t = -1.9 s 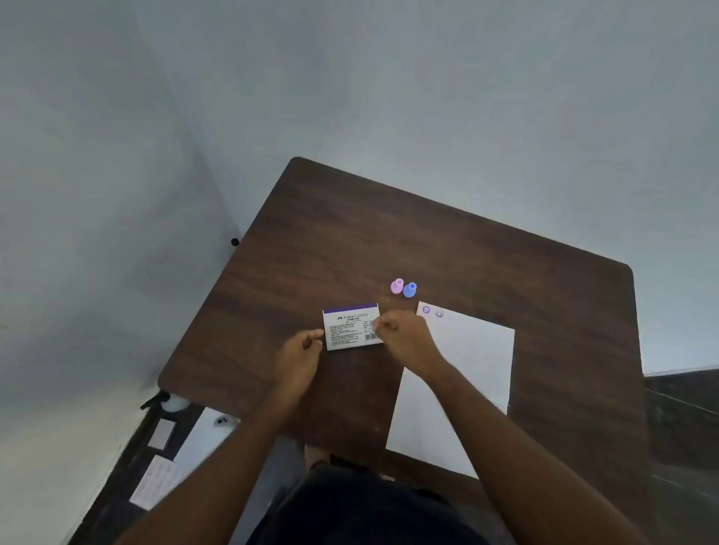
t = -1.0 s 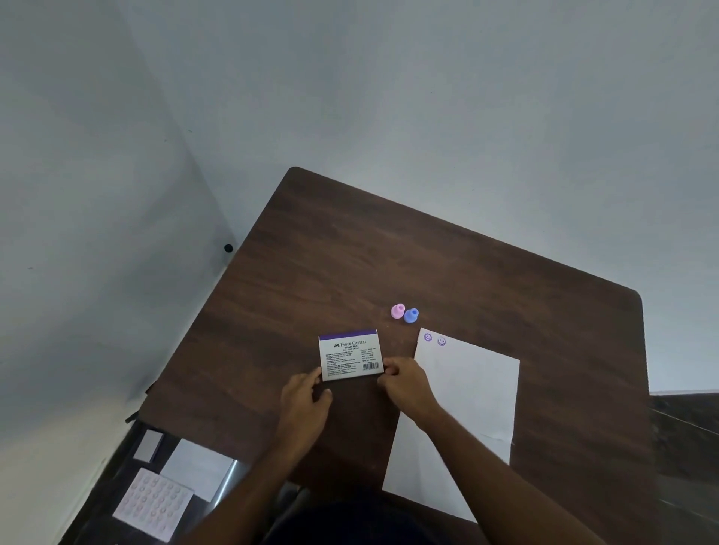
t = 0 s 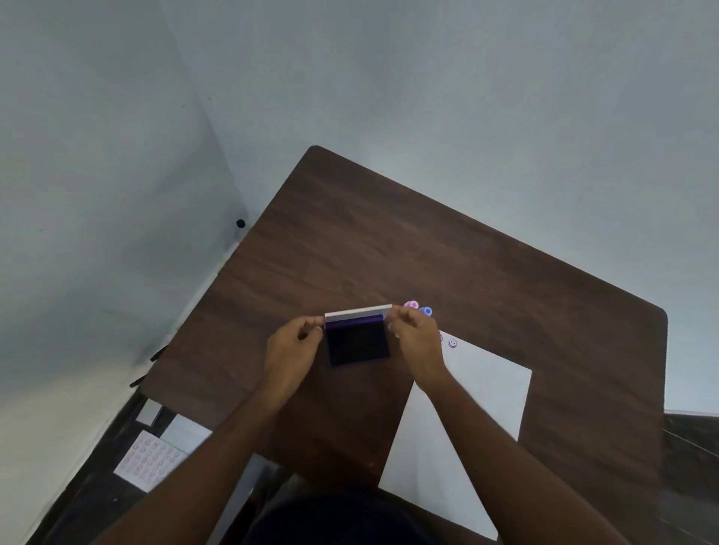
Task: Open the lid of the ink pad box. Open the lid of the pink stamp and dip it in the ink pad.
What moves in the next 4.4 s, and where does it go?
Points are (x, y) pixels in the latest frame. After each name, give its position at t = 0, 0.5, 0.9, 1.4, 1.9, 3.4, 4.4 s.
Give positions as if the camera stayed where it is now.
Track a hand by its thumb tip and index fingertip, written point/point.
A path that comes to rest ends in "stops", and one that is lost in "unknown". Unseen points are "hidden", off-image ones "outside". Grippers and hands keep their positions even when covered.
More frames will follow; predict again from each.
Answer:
ink pad box with white lid: (358, 333) (352, 318) (352, 318) (354, 313) stops
pink stamp: (412, 305) (412, 305) (412, 305) (412, 305) (408, 307) (419, 320) (423, 320)
pink stamp cap: hidden hidden hidden hidden hidden (416, 317) (401, 317)
left hand: (315, 328)/(322, 321) (318, 315)/(317, 298) (321, 317)/(317, 300) (334, 328)/(331, 304) (350, 323)/(350, 302) (411, 314)/(410, 311) (401, 322)/(398, 306)
right hand: (396, 317)/(388, 314) (377, 315)/(381, 297) (373, 312)/(375, 295) (410, 300)/(408, 292) (411, 302)/(413, 308) (417, 320)/(415, 310) (419, 318)/(421, 307)

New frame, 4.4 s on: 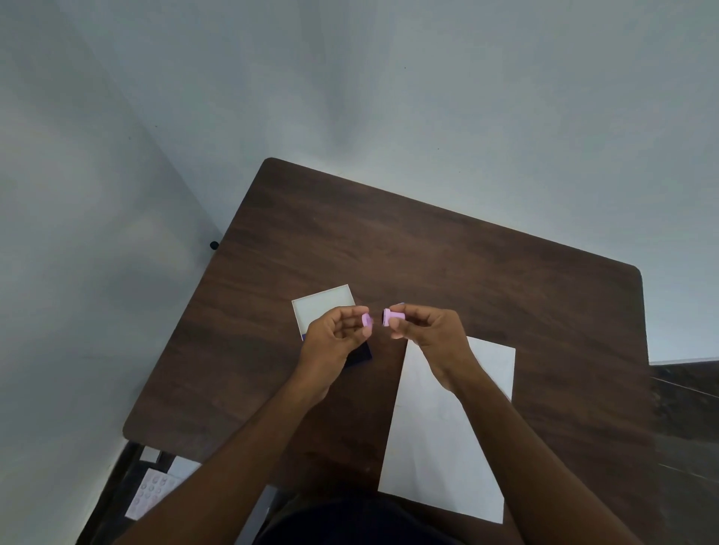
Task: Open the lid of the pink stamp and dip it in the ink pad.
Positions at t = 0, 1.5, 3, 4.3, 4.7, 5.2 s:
pink stamp: (394, 318) (336, 337) (338, 336) (329, 332) stops
pink stamp cap: (366, 320) (260, 371) stops
left hand: (372, 324)/(367, 308) (266, 378)/(255, 367) (335, 350)/(333, 322) (339, 344)/(321, 316) (339, 344)/(326, 316) (341, 343)/(327, 314)
right hand: (390, 317)/(389, 306) (335, 339)/(334, 326) (346, 330)/(321, 331) (339, 331)/(321, 325) stops

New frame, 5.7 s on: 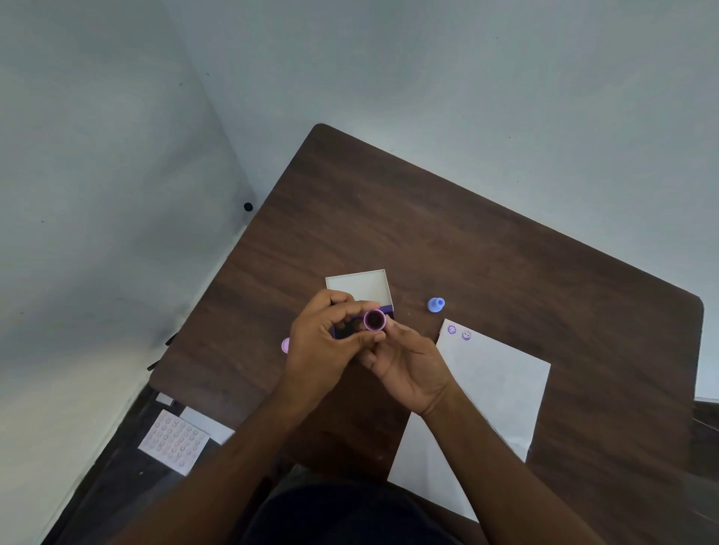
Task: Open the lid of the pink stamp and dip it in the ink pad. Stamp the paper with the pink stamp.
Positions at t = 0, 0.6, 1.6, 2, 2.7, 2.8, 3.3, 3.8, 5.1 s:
pink stamp: (375, 320) (375, 318) (359, 333) (357, 333) (356, 332) (356, 332) (356, 331) (379, 333) (487, 344)
left hand: (381, 332)/(369, 300) (380, 329)/(366, 298) (353, 353)/(332, 312) (352, 352)/(332, 314) (351, 356)/(333, 316) (351, 356)/(334, 316) (351, 356)/(333, 316) (354, 358)/(337, 316) (461, 352)/(462, 325)
right hand: (379, 320)/(358, 310) (376, 318)/(355, 308) (358, 332)/(361, 332) (353, 340)/(357, 331) (350, 346)/(355, 327) (350, 347)/(355, 327) (350, 347)/(356, 328) (378, 333)/(381, 333) (482, 338)/(488, 342)

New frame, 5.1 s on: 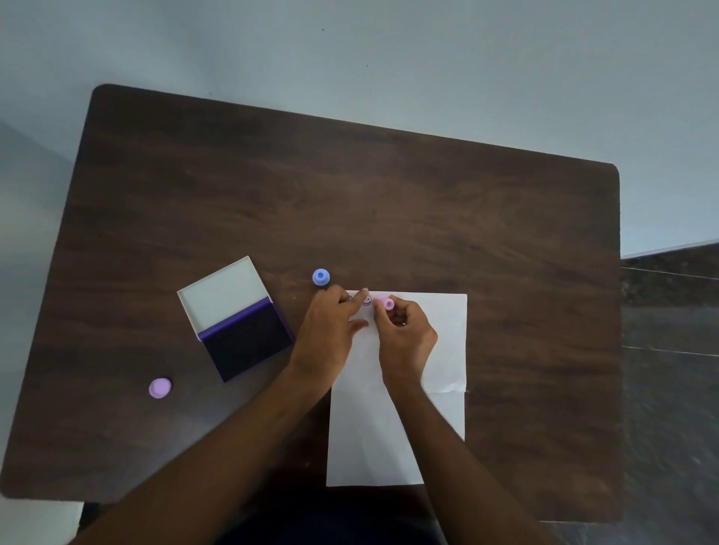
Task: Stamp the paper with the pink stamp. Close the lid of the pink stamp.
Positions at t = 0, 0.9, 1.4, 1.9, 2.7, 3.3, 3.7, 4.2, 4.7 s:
pink stamp: (386, 303) (386, 304) (387, 302) (386, 303) (383, 300) (400, 331) (374, 335) (263, 353) (215, 382)
left hand: (364, 320)/(360, 288) (366, 323)/(361, 289) (368, 330)/(359, 299) (370, 327)/(355, 298) (366, 325)/(352, 293) (369, 328)/(360, 286) (338, 332)/(326, 312) (212, 384)/(205, 367) (157, 392)/(126, 378)
right hand: (380, 299)/(387, 301) (377, 306)/(386, 304) (377, 301)/(384, 309) (376, 300)/(385, 309) (371, 295)/(381, 303) (392, 322)/(398, 328) (371, 327)/(377, 327) (259, 355)/(268, 340) (213, 381)/(219, 367)

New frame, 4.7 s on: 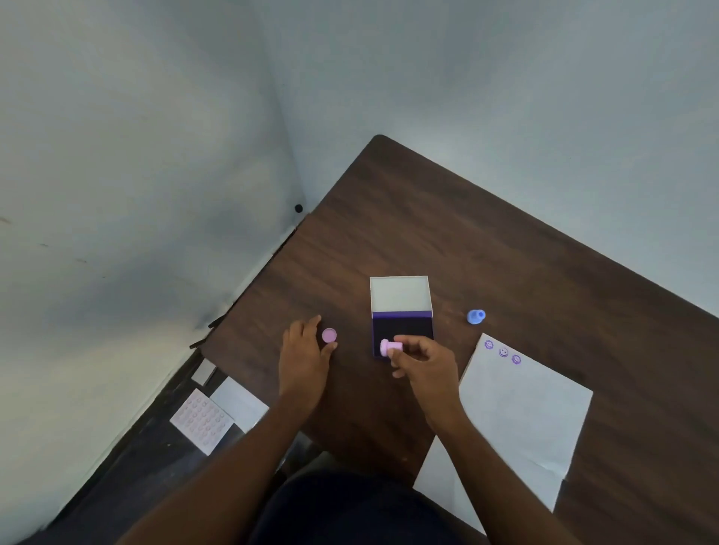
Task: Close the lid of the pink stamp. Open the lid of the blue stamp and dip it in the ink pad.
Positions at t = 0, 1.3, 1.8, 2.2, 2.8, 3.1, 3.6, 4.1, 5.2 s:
pink stamp: (391, 348) (376, 345) (374, 346) (373, 345) (372, 344) (407, 334) (464, 306) stops
pink stamp cap: (329, 335) (365, 345) (364, 348) (363, 343) (361, 343) (398, 333) hidden hidden hidden
left hand: (334, 337)/(316, 317) (358, 353)/(353, 345) (357, 355)/(356, 341) (366, 346)/(363, 333) (363, 347)/(359, 338) (381, 338)/(380, 337) (440, 304)/(438, 303) (444, 303)/(440, 304) (441, 312)/(437, 303)
right hand: (392, 347)/(396, 340) (374, 344)/(379, 338) (372, 349)/(376, 343) (371, 350)/(373, 343) (369, 345)/(376, 341) (402, 327)/(410, 330) (465, 302)/(467, 316) (463, 301)/(464, 302) (463, 317)/(475, 309)

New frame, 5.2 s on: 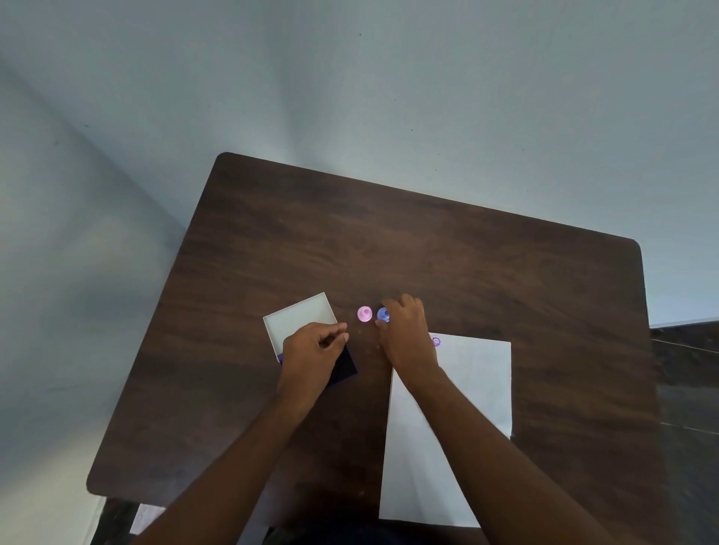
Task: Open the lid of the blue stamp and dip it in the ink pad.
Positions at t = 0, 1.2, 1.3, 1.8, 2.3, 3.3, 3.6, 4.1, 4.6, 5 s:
blue stamp: (383, 315) (372, 345) (366, 348) (368, 350) (367, 344) (276, 378) (265, 380) (255, 383) (263, 372) (289, 365)
blue stamp cap: hidden (358, 343) (354, 346) (355, 350) (345, 346) (238, 392) (230, 401) (229, 401) (227, 405) hidden
left hand: (344, 332)/(339, 322) (361, 351)/(360, 326) (360, 354)/(357, 330) (358, 358)/(352, 334) (348, 356)/(343, 333) (250, 398)/(237, 381) (241, 407)/(226, 393) (237, 408)/(223, 389) (245, 397)/(236, 379) (291, 387)/(276, 348)
right hand: (373, 321)/(383, 307) (372, 341)/(373, 327) (370, 342)/(368, 330) (370, 346)/(370, 333) (369, 339)/(371, 327) (291, 375)/(285, 360) (281, 376)/(276, 365) (272, 376)/(265, 370) (276, 366)/(267, 362) (301, 361)/(283, 356)

